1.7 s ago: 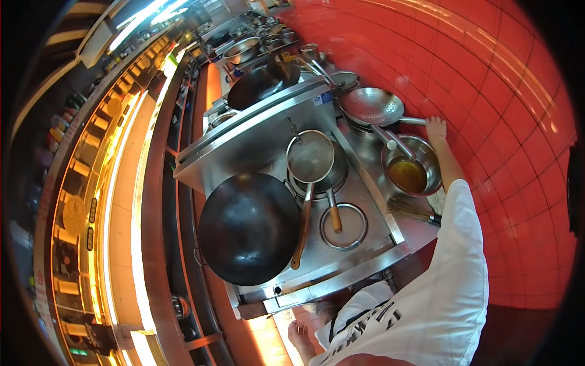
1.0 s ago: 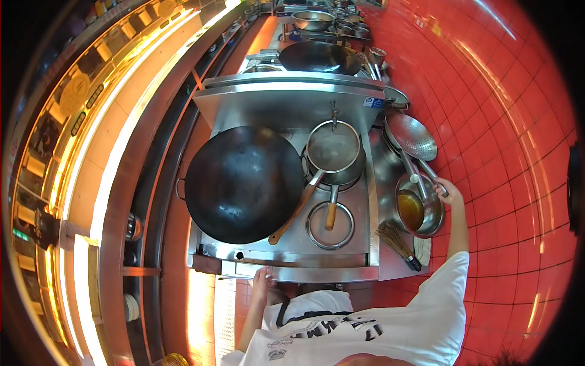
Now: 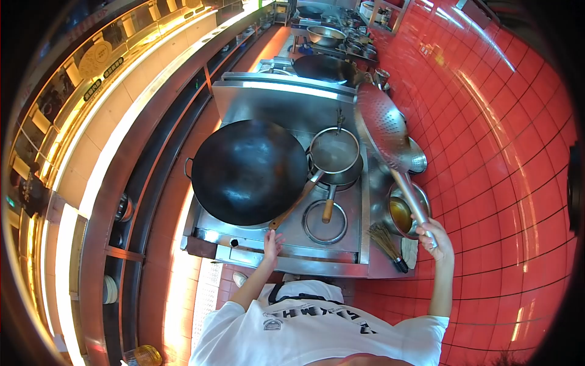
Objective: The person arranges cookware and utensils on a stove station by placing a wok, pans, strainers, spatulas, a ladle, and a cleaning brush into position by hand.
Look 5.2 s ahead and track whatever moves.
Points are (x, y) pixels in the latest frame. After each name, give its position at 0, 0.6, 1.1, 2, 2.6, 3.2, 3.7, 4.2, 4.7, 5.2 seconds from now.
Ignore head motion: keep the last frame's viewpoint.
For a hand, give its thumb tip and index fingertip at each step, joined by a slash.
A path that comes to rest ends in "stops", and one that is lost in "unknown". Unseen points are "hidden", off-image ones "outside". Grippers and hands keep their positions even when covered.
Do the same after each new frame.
perforated steel skimmer: (384, 125) (345, 186) (350, 186) (333, 159) (341, 154) (325, 157) stops
perforated steel skimmer: (414, 156) (414, 156) (414, 156) (414, 156) (414, 156) (414, 156) (400, 152) (398, 151) (359, 155) (333, 153)
mesh strainer with long wooden handle: (334, 151) (334, 151) (332, 144) (321, 184) (322, 187) (326, 191) stops
left hand: (272, 230)/(272, 230) (279, 228)/(274, 228) (274, 224)/(274, 224) (312, 236)/(304, 235) (305, 247)/(305, 245) (266, 265)/(270, 264) (250, 273)/(254, 272) (272, 269)/(274, 268) (269, 266)/(270, 264) (259, 268)/(264, 267)
right hand: (425, 225)/(416, 216) (373, 237)/(371, 238) (371, 218)/(373, 221) (342, 200)/(342, 203) (346, 216)/(350, 209) (399, 157)/(387, 160) (409, 160)/(412, 164) (421, 205)/(421, 203) (383, 196)/(382, 196) (347, 202)/(344, 203)

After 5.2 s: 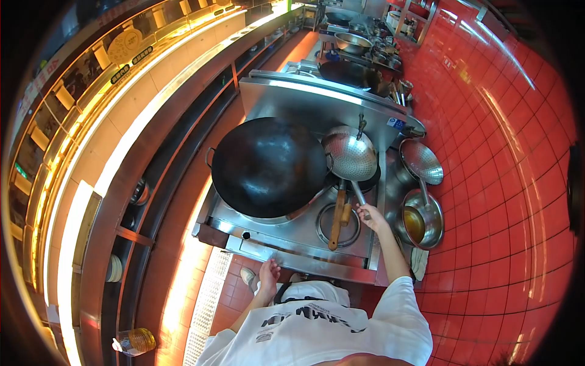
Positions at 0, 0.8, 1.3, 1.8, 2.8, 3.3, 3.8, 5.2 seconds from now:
perforated steel skimmer: (421, 161) (421, 161) (420, 160) (406, 156) (354, 156) stops
left hand: (268, 260)/(273, 260) (289, 256)/(291, 256) (280, 259)/(283, 260) (295, 257)/(297, 257) (271, 264)/(273, 265) (283, 264)/(284, 266) (287, 262)/(289, 262) (172, 294)/(176, 294)
right hand: (362, 205)/(359, 206) (439, 203)/(432, 207) (424, 190)/(426, 192) (422, 216)/(423, 215) (370, 197)/(367, 201) (385, 251)/(382, 250) (373, 267)/(373, 266) (203, 249)/(204, 247)

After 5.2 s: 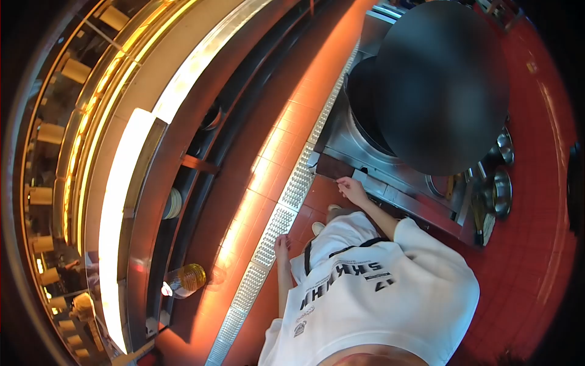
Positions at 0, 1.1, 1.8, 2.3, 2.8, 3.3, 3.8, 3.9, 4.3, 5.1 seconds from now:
left hand: (283, 235)/(287, 235) (231, 131)/(235, 133) (253, 65)/(256, 68) (301, 28)/(302, 31) (329, 13)/(330, 16) outside outside outside outside outside
right hand: (339, 184)/(338, 181) (313, 133)/(318, 136) (307, 132)/(318, 134) (312, 144)/(325, 147) (323, 72)/(327, 78) (353, 18)/(352, 21) (390, 6)/(390, 9) (394, 8)/(396, 10) (389, 6)/(392, 8) outside/(399, 1)

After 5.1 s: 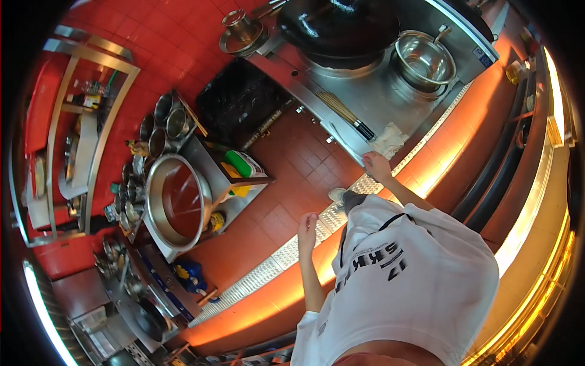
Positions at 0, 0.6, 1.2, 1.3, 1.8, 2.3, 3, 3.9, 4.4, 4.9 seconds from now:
bamboo wok brush with black handle: (346, 114) (346, 114) (346, 114) (346, 114) (346, 114) (343, 111) (370, 132) (389, 131) (408, 126) (403, 124)
left hand: (314, 215)/(316, 215) (299, 179)/(304, 181) (334, 118)/(335, 118) (332, 118)/(334, 118) (330, 117)/(331, 117) (330, 115)/(331, 115) (331, 117)/(333, 116) (331, 116)/(332, 116) (330, 116)/(332, 116) (321, 105)/(324, 105)
right hand: (365, 160)/(364, 156) (356, 144)/(358, 145) (354, 145)/(358, 146) (354, 146)/(357, 148) (354, 137)/(359, 141) (362, 125)/(365, 118) (386, 156)/(392, 152) (403, 147)/(412, 145) (387, 130)/(390, 144) (378, 129)/(391, 137)

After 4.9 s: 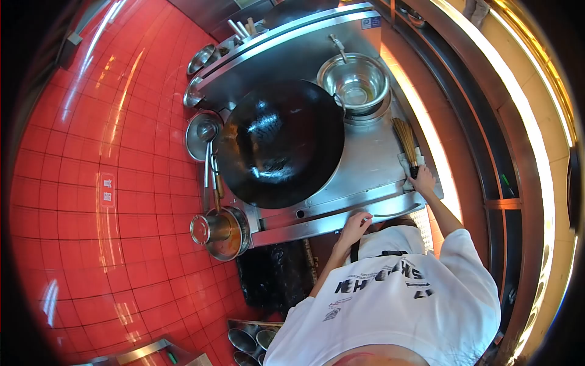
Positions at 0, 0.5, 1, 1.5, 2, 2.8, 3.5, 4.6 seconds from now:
steel ladle with wooden handle: (207, 131) (207, 131) (207, 131) (207, 131) (206, 130) (204, 129) (251, 106) (303, 129)
left hand: (371, 222)/(371, 218) (253, 213)/(258, 212) (368, 224)/(368, 220) (325, 237)/(321, 234) (209, 189)/(203, 187) (207, 191)/(207, 191) (259, 233)/(257, 227) (298, 213)/(300, 216)
right hand: (409, 178)/(421, 170) (385, 175)/(387, 172) (412, 212)/(415, 209) (417, 211)/(418, 208) (406, 203)/(410, 198) (378, 212)/(380, 210) (386, 205)/(387, 201) (380, 206)/(380, 201)

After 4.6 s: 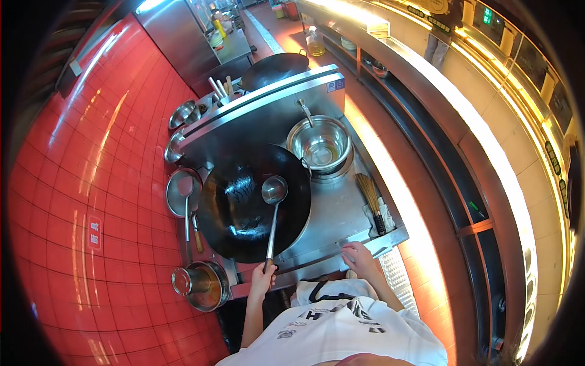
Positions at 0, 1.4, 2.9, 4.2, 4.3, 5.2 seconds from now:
steel ladle with wooden handle: (274, 189) (235, 206) (244, 205) (252, 206) (251, 206) (241, 201)
steel wok spatula with wooden handle: (186, 187) (186, 187) (227, 201) (253, 199) (252, 200) (252, 186)
left hand: (274, 265)/(275, 268) (193, 247)/(187, 247) (260, 276)/(261, 277) (284, 269)/(284, 267) (281, 269)/(283, 267) (199, 241)/(192, 246)
right hand: (345, 253)/(345, 249) (292, 245)/(290, 252) (293, 251)/(288, 256) (288, 255)/(283, 260) (289, 255)/(284, 260) (306, 257)/(299, 266)

